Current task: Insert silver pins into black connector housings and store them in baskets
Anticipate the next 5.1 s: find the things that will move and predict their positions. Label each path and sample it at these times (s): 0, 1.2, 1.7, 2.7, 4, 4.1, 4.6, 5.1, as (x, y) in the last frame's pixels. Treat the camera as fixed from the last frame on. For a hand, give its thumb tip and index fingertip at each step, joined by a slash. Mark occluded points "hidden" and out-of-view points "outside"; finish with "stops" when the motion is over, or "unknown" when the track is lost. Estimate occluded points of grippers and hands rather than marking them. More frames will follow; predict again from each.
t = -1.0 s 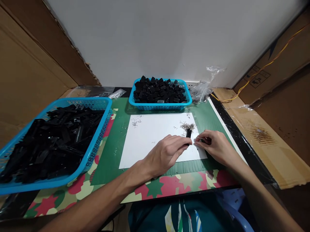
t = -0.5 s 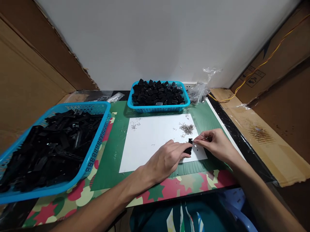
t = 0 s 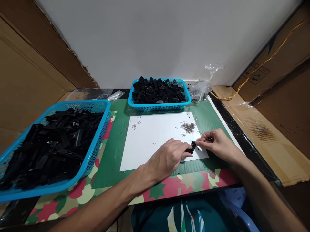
right hand: (196, 142)/(201, 148) (194, 142)/(201, 150) (194, 142)/(194, 146) (197, 142)/(203, 152) (201, 135)/(201, 138) (199, 135)/(200, 138) (198, 137)/(200, 142) (201, 134)/(202, 138)

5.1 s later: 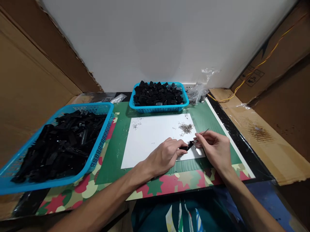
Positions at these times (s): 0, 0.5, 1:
black connector housing: (188, 146) (140, 102) (133, 79)
thin metal pick tool: (203, 134) (197, 135) (196, 134)
left hand: (185, 150)/(188, 148) (146, 102)/(146, 99) (138, 80)/(137, 80)
right hand: (197, 134)/(198, 138) (194, 140)/(192, 142) (194, 142)/(190, 144)

